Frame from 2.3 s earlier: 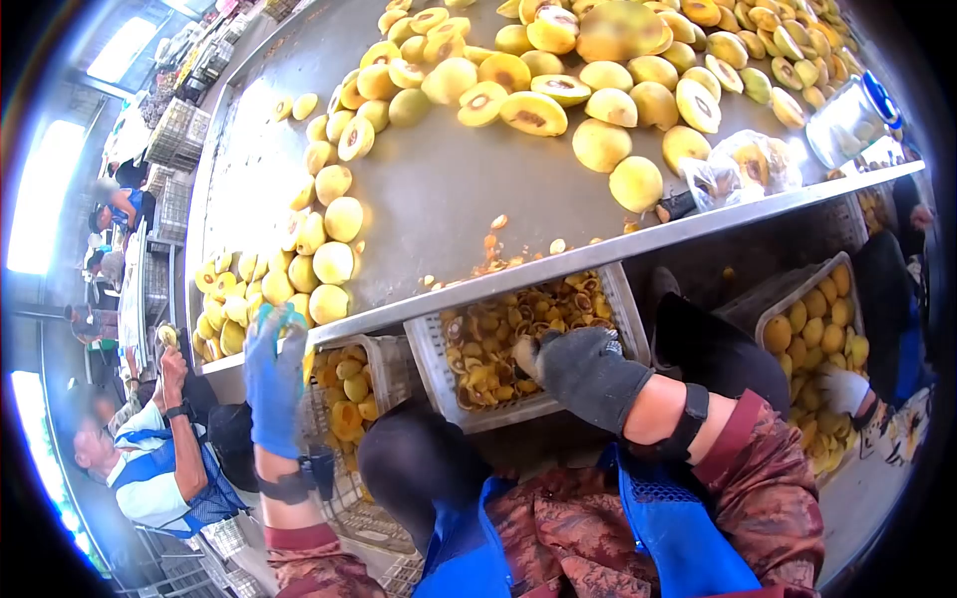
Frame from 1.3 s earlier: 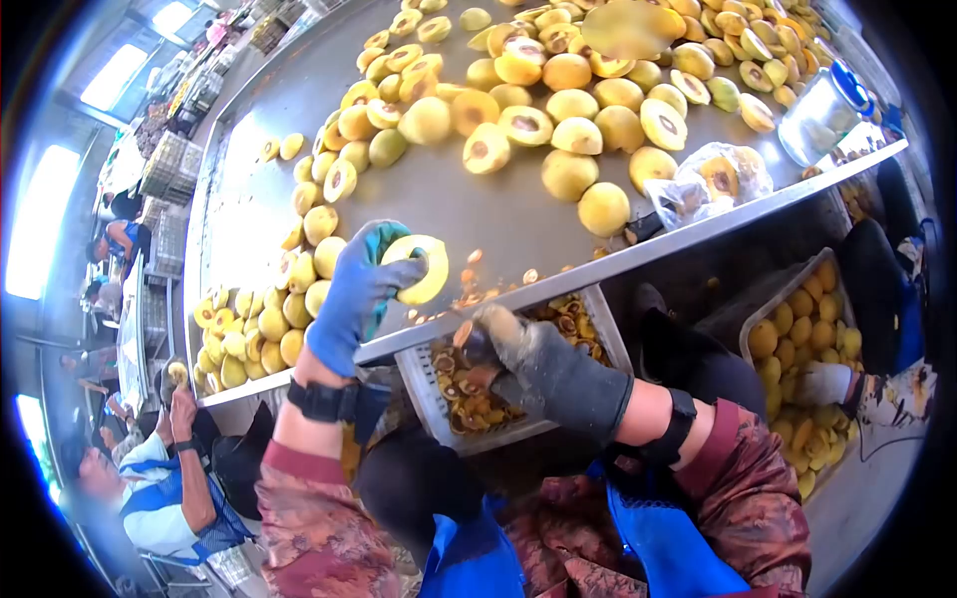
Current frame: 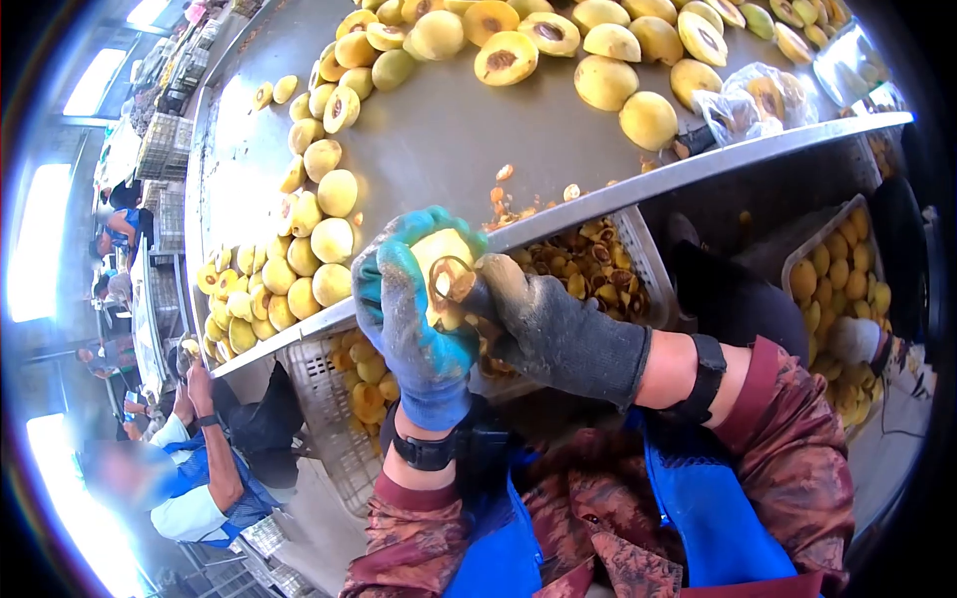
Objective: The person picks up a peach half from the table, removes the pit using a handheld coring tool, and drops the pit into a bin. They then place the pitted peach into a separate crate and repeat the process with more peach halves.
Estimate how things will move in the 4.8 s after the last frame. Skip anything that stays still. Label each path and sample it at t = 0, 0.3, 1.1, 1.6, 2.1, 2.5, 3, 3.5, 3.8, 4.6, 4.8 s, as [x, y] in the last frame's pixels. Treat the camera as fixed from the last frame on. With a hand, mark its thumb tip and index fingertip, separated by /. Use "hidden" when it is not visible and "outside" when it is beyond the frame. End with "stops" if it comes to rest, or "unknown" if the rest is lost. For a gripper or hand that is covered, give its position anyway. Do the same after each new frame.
black-handled coring tool: [470, 292] [466, 289] [484, 323] [499, 332] [517, 358] [509, 355] [493, 354] hidden hidden [479, 265] [473, 271]
yellow peach half: [443, 272] [444, 273] [465, 290] [494, 287] [512, 305] [502, 293] [358, 285] hidden hidden hidden hidden
yellow peach half: [505, 58] [505, 58] [505, 58] [505, 58] [505, 58] [505, 58] [505, 58] [505, 58] [528, 59] [422, 257] [420, 262]
left hand: [397, 260]/[414, 228] [417, 260]/[427, 218] [418, 260]/[452, 235] [465, 263]/[478, 239] [497, 279]/[512, 260] [445, 262]/[504, 237] [299, 264]/[342, 232] [428, 96]/[403, 64] [520, 69]/[514, 28] [363, 232]/[418, 192] [359, 236]/[414, 194]
right hand: [481, 332]/[458, 269] [492, 332]/[455, 277] [487, 359]/[482, 323] [501, 372]/[487, 327] [513, 413]/[500, 383] [509, 414]/[515, 398] [523, 357]/[517, 340] [556, 348]/[542, 329] [567, 338]/[554, 319] [485, 306]/[492, 268] [481, 300]/[488, 268]

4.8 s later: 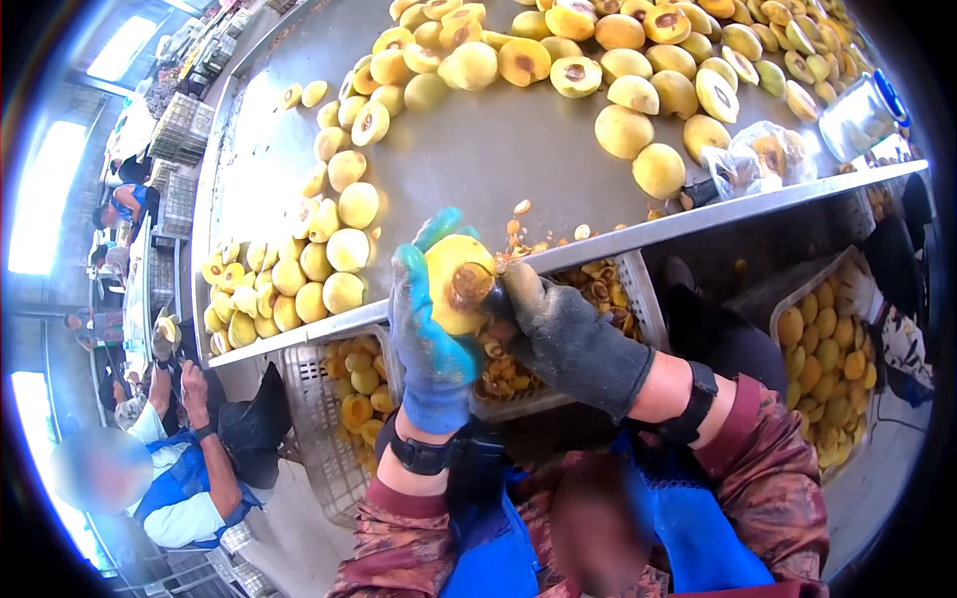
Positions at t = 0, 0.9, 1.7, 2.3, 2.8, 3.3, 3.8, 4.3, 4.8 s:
black-handled coring tool: [490, 296] [488, 313] [496, 329] [550, 232] [514, 279] [496, 300] [513, 325] [525, 350] [527, 351]
yellow peach half: [458, 283] [470, 297] [451, 277] [483, 273] [482, 274] [482, 287] [498, 292] [528, 308] [523, 307]
left hand: [394, 252]/[445, 219] [451, 270]/[474, 249] [391, 246]/[437, 213] [425, 252]/[453, 229] [427, 256]/[463, 216] [439, 261]/[467, 228] [471, 276]/[490, 237] [504, 293]/[531, 263] [485, 288]/[532, 251]
right hand: [495, 322]/[505, 294] [491, 346]/[491, 303] [494, 360]/[492, 309] [525, 279]/[539, 225] [514, 309]/[519, 278] [501, 333]/[509, 302] [515, 375]/[493, 335] [519, 406]/[506, 384] [528, 397]/[531, 399]

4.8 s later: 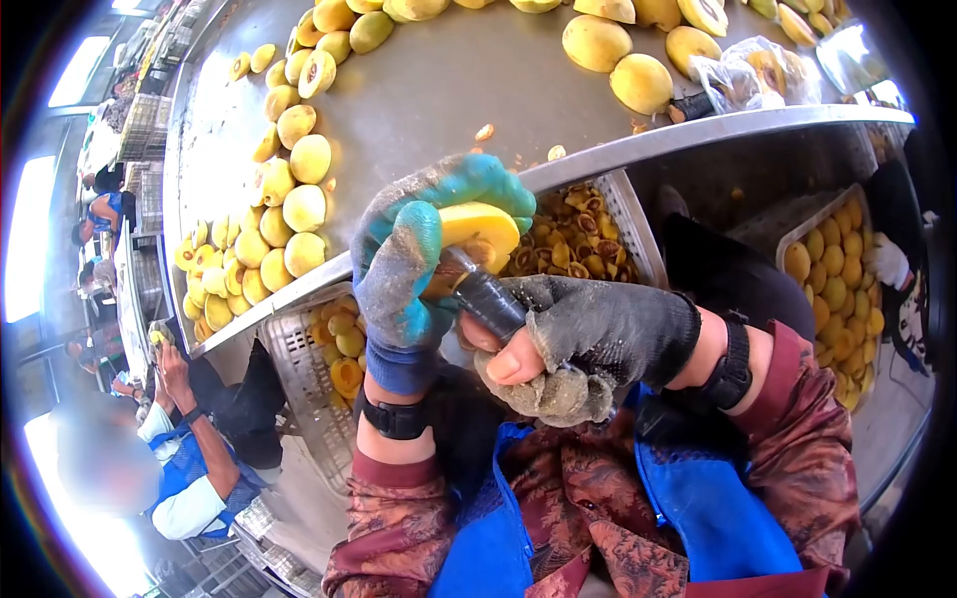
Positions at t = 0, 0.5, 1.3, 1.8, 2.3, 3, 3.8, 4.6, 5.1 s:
black-handled coring tool: [486, 298] [478, 289] [467, 290] hidden hidden [511, 314] [470, 231] [462, 252] [479, 272]
yellow peach half: [474, 241] [474, 224] [415, 257] [323, 290] hidden hidden hidden hidden hidden
yellow peach half: [604, 7] [604, 7] [604, 7] [604, 7] [604, 7] [385, 133] [427, 219] [438, 233] [465, 232]
left hand: [416, 220]/[483, 169] [412, 182]/[462, 162] [352, 226]/[390, 187] [321, 280]/[301, 240] [628, 35]/outside [359, 103]/[383, 90] [361, 195]/[420, 154] [410, 198]/[441, 171] [421, 195]/[463, 169]
right hand: [491, 358]/[498, 359] [491, 328]/[459, 261] [499, 324]/[476, 277] [560, 301]/[557, 298] [549, 340]/[542, 328] [530, 321]/[527, 309] [491, 268]/[473, 216] [467, 299]/[445, 231] [486, 318]/[473, 275]

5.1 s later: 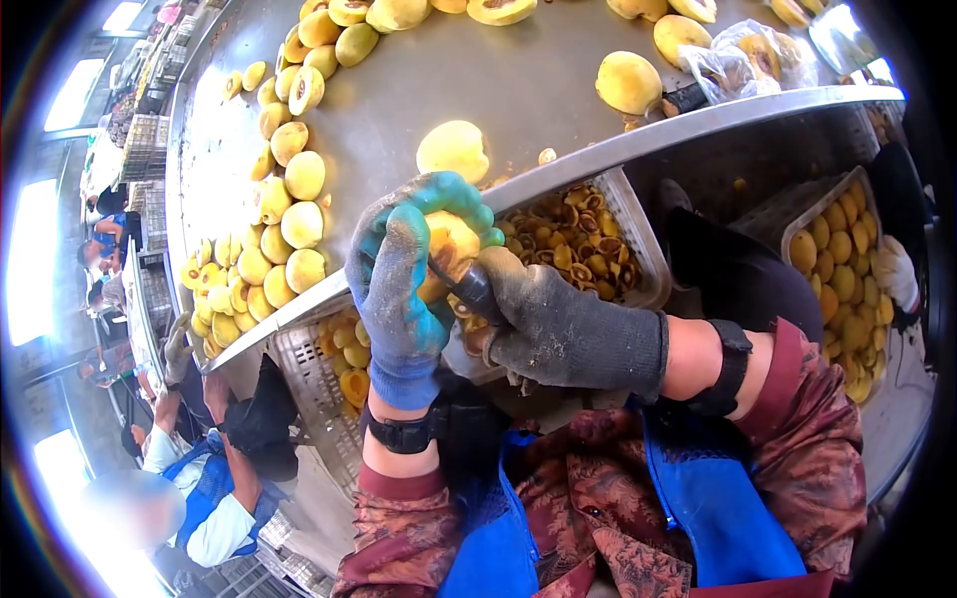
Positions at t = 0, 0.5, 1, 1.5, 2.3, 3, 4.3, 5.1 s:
black-handled coring tool: [470, 286] [478, 297] [496, 343] [475, 308] [502, 281] [527, 201] [482, 178] [464, 250]
yellow peach half: [449, 250] [463, 252] [467, 285] [441, 259] hidden hidden hidden hidden
yellow peach half: [452, 152] [452, 152] [452, 152] [452, 152] [452, 152] [411, 146] [461, 249] [401, 253]
left hand: [399, 217]/[443, 186] [431, 218]/[462, 195] [468, 261]/[499, 238] [384, 228]/[447, 190] [301, 331]/[272, 314] [415, 118]/[423, 101] [375, 227]/[449, 176] [307, 231]/[386, 169]
right hand: [479, 331]/[464, 289] [479, 332]/[466, 286] [496, 406]/[487, 388] [469, 364]/[478, 331] [552, 274]/[535, 249] [528, 246]/[521, 187] [498, 220]/[462, 151] [471, 284]/[462, 234]

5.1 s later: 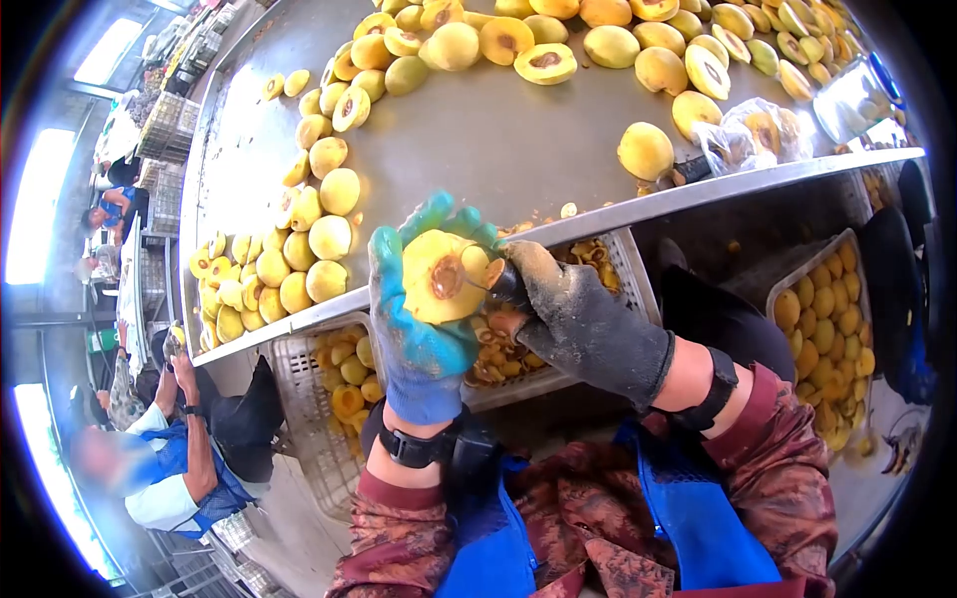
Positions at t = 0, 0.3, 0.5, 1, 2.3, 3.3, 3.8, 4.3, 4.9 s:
black-handled coring tool: [501, 281] [491, 283] [490, 287] [488, 299] [521, 318] [527, 345] [530, 346] [538, 363] [533, 358]
yellow peach half: [444, 277] [454, 278] [460, 283] [464, 289] [495, 270] [509, 291] [507, 291] [509, 299] [522, 302]
left hand: [367, 242]/[442, 201] [391, 248]/[451, 207] [398, 259]/[453, 213] [428, 265]/[463, 224] [483, 244]/[509, 222] [522, 268]/[538, 259] [534, 282]/[548, 266] [544, 298]/[560, 276] [523, 277]/[555, 257]
right hand: [502, 311]/[501, 267] [504, 307]/[498, 268] [502, 328]/[487, 255] [484, 340]/[486, 293] [510, 372]/[485, 337] [512, 383]/[502, 368] [515, 394]/[504, 362] [525, 407]/[520, 398] [538, 406]/[531, 397]

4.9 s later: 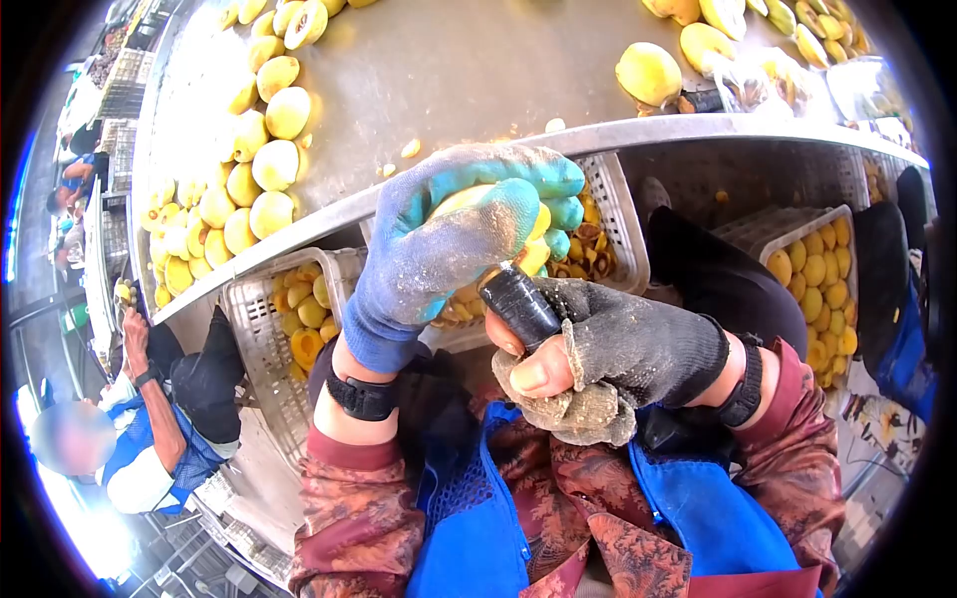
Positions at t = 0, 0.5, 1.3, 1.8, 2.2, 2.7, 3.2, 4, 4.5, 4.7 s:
black-handled coring tool: [519, 305] [504, 286] [489, 263] [507, 248] [530, 236] hidden hidden [470, 188] [449, 205] [450, 209]
yellow peach half: [501, 227] [497, 210] [380, 234] hidden hidden hidden hidden hidden hidden hidden
yellow peach half: [648, 73] [648, 73] [648, 73] [648, 73] [648, 73] [657, 67] [538, 45] [413, 175] [408, 191] [409, 196]
left hand: [507, 189]/[547, 172] [440, 147]/[527, 134] [326, 190]/[362, 153] [369, 280]/[358, 233] [488, 254]/[501, 204] [695, 80]/[670, 28] [551, 16]/[548, 7] [338, 121]/[416, 87] [345, 143]/[401, 101] [359, 151]/[394, 106]
right hand: [527, 375]/[515, 359] [528, 352]/[512, 359] [514, 275]/[502, 224] [544, 243]/[540, 231] [568, 244]/[564, 230] [545, 291]/[536, 267] [556, 301]/[540, 273] [476, 231]/[485, 183] [449, 263]/[466, 208] [444, 274]/[456, 197]

